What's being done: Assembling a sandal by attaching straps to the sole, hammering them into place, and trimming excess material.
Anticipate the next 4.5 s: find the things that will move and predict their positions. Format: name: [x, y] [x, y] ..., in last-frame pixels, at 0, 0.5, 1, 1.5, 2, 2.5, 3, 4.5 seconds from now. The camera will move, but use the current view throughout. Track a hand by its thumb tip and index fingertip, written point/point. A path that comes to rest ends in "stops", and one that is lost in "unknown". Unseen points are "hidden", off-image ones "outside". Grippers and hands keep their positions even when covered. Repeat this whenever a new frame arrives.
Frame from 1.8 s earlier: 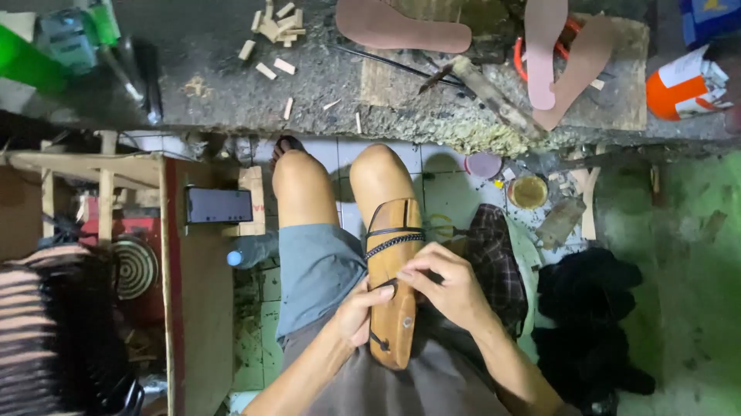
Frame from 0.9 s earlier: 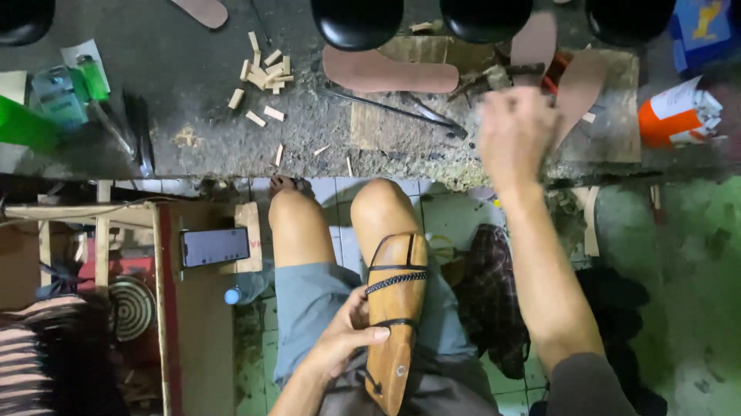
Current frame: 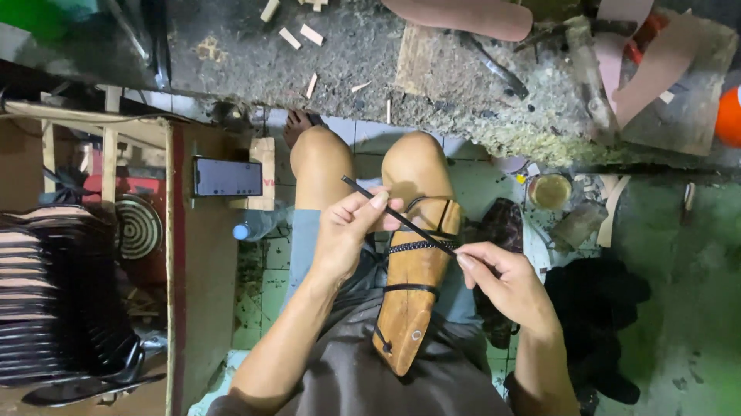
black-strapped sandal on wooden last: [415, 283] [415, 283] [415, 283] [415, 283] [412, 270] [388, 226] [386, 226] [364, 197]
thin black strap: [399, 217] [412, 234] [423, 248] [489, 289] [486, 260] [386, 244] [397, 242] [364, 200]
left hand: [381, 198]/[387, 190] [397, 210]/[395, 219] [381, 232]/[390, 227] [414, 298]/[418, 283] [407, 278]/[411, 252] [377, 260]/[385, 212] [382, 262]/[389, 239] [354, 222]/[352, 189]
right hand: [466, 259]/[454, 257] [480, 267]/[467, 268] [480, 273]/[476, 265] [631, 276]/[593, 266] [503, 289]/[493, 254] [390, 260]/[393, 263] [394, 255]/[394, 261] [368, 215]/[372, 220]

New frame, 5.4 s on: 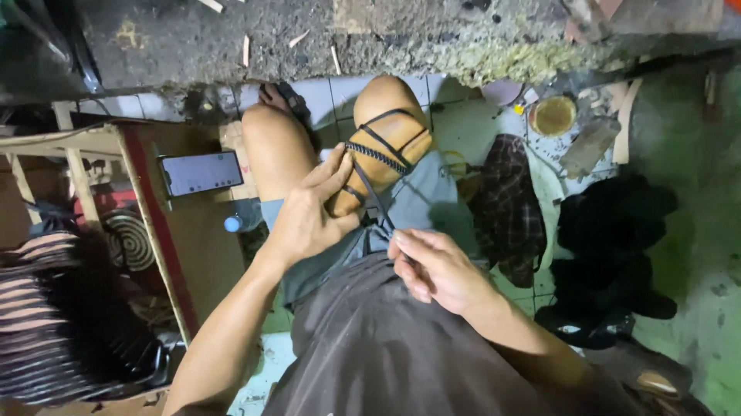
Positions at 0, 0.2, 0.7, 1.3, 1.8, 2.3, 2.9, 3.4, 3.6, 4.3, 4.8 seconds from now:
black-strapped sandal on wooden last: [373, 168] [372, 163] [325, 167] [303, 153] [306, 146] [311, 140] [340, 178] [338, 178] [331, 158] [350, 142] [341, 140]
thin black strap: [370, 194] [366, 196] [311, 170] [289, 161] [294, 157] [295, 150] [332, 178] [334, 179] [317, 160] [326, 144] [317, 155]
wooden-handled hammer: [585, 17] [585, 17] [585, 17] [585, 17] [585, 17] [585, 17] [585, 17] [585, 17] [585, 17] [419, 104] [330, 271]
left hand: [355, 218]/[350, 157] [350, 212]/[354, 157] [298, 157]/[311, 142] [297, 193]/[300, 172] [299, 197]/[277, 151] [309, 182]/[255, 147] [331, 210]/[311, 183] [341, 209]/[327, 181] [329, 191]/[299, 161] [305, 124]/[320, 144] [306, 149]/[319, 134]
right hand: [397, 237]/[390, 257] [377, 229]/[375, 257] [320, 192]/[323, 213] [307, 196]/[306, 209] [317, 190]/[314, 195] [323, 188]/[321, 192] [314, 147]/[309, 145] [313, 138]/[320, 146] [429, 25]/[422, 19] [413, 124]/[418, 145] [332, 281]/[339, 261]

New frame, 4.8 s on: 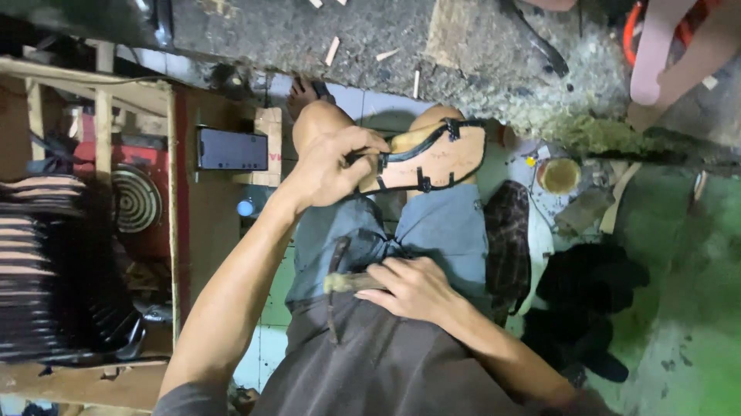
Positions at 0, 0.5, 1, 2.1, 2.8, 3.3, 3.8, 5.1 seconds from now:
black-strapped sandal on wooden last: [408, 159] [408, 156] [391, 161] [402, 161] [414, 182] [386, 206] [384, 204] [395, 213]
thin black strap: [381, 168] [380, 165] [376, 168] [383, 155] [391, 204] [396, 232] hidden [383, 200]
wooden-handled hammer: [361, 282] [364, 284] [364, 284] [541, 335] [484, 245] [576, 371] [409, 234] [584, 99]
left hand: [373, 160]/[388, 148] [368, 152]/[384, 146] [365, 151]/[386, 147] [358, 148]/[381, 135] [431, 222]/[441, 153] [381, 171]/[378, 160] [373, 179]/[369, 176] [342, 163]/[381, 150]
right hand: [361, 292]/[370, 274] [386, 168]/[384, 167] [388, 166]/[380, 160] [499, 280]/[454, 285] [464, 250]/[473, 250] [532, 333]/[499, 316] [414, 248]/[424, 239] [403, 263]/[425, 223]

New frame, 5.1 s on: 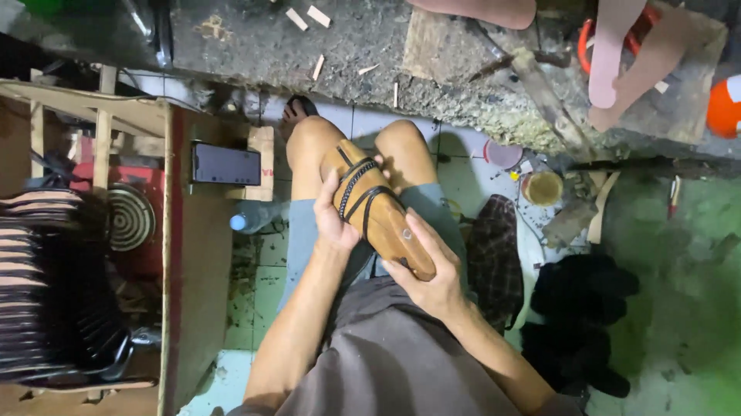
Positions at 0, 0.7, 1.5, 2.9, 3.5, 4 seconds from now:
black-strapped sandal on wooden last: [382, 210] [345, 209] [357, 168] [371, 196] [382, 195] [383, 203]
thin black strap: [370, 199] [340, 177] hidden [377, 193] [381, 192] [379, 198]
flat dark metal shank strip: hidden hidden hidden outside [388, 231] [453, 211]
left hand: [331, 168]/[368, 155] [313, 188]/[361, 186] [372, 203]/[348, 149] [132, 2]/[145, 14] [366, 243]/[369, 237] [341, 230]/[334, 199]
right hand: [391, 258]/[410, 216] [392, 256]/[378, 241] [415, 287]/[420, 308] [393, 220]/[397, 188] [451, 221]/[432, 216] [453, 208]/[433, 200]

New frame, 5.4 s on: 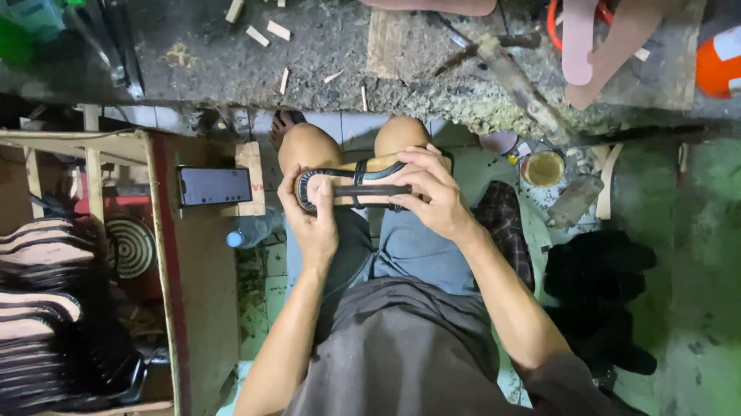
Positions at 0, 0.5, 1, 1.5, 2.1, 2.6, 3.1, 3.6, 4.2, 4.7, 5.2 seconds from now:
black-strapped sandal on wooden last: [370, 185] [363, 181] [366, 181] [371, 176] [374, 181] [370, 180] [362, 186] [357, 191] [350, 189] [362, 183] [365, 185]
thin black strap: [361, 172] [351, 173] [354, 170] [360, 167] [362, 169] [357, 172] [347, 179] [352, 176] [345, 175] [347, 174] [347, 180]
wooden-handled hammer: [514, 81] [501, 64] [552, 331] [388, 205] [579, 360] [447, 213] [512, 93] [539, 73] stops
flat dark metal shank strip: [370, 190] [360, 191] [363, 188] [358, 187] [370, 187] [368, 188] [355, 194] [358, 196] [349, 194] [353, 193] [348, 200]
small tan filler piece: [279, 30] [279, 30] [279, 30] [279, 30] [279, 30] [279, 30] [279, 30] [279, 30] [267, 33] [325, 77] [372, 190]
left hand: [323, 184]/[294, 169] [312, 188]/[272, 178] [313, 186]/[277, 175] [322, 183]/[283, 174] [322, 179]/[280, 170] [319, 183]/[281, 171] [302, 193]/[259, 188] [309, 200]/[276, 185] [301, 196]/[273, 182] [303, 195]/[275, 182] [311, 198]/[314, 185]
right hand: [389, 197]/[394, 182] [464, 113]/[482, 100] [472, 302]/[474, 298] [371, 228]/[388, 222] [519, 321]/[501, 287] [430, 226]/[440, 225] [489, 120]/[517, 127] [312, 53]/[305, 45] [291, 37]/[273, 43] [332, 48]/[326, 26] [378, 188]/[383, 182]

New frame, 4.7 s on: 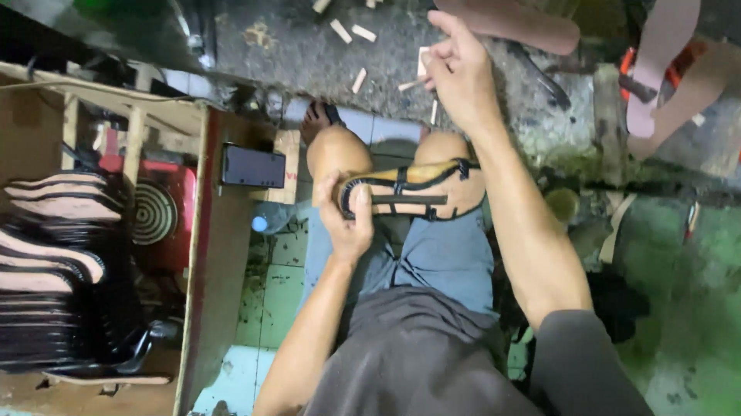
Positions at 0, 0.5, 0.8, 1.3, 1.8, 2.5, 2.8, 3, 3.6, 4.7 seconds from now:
flat dark metal shank strip: [408, 200] [414, 209] [419, 208] [435, 207] [458, 217] stops
small tan filler piece: [412, 84] [431, 201] [413, 215] [413, 221] [414, 243] [438, 247] [413, 237] [420, 241] [415, 230] [435, 219]
light pink insole: [656, 64] [656, 64] [656, 64] [656, 64] [656, 64] [679, 79] [729, 79] outside stops
orange-handled scissors: [654, 69] [654, 69] [654, 69] [654, 69] [654, 69] [654, 69] [654, 69] [666, 66] [712, 48] [461, 277]
left hand: [361, 194]/[336, 176] [376, 199]/[384, 188] [376, 201]/[388, 193] [409, 227]/[409, 209] [414, 248]/[414, 242] [437, 253]/[438, 246] [414, 245]/[415, 239] [421, 248]/[418, 244] [419, 236]/[413, 228] [432, 223]/[431, 217]
right hand: [427, 58]/[426, 35] [439, 200]/[442, 194] [430, 217]/[433, 212] [421, 227]/[422, 220] [649, 153]/[637, 153] [681, 101]/[678, 98] [716, 97]/[733, 120] [669, 73]/[682, 52] [714, 54]/outside [445, 278]/[453, 281]

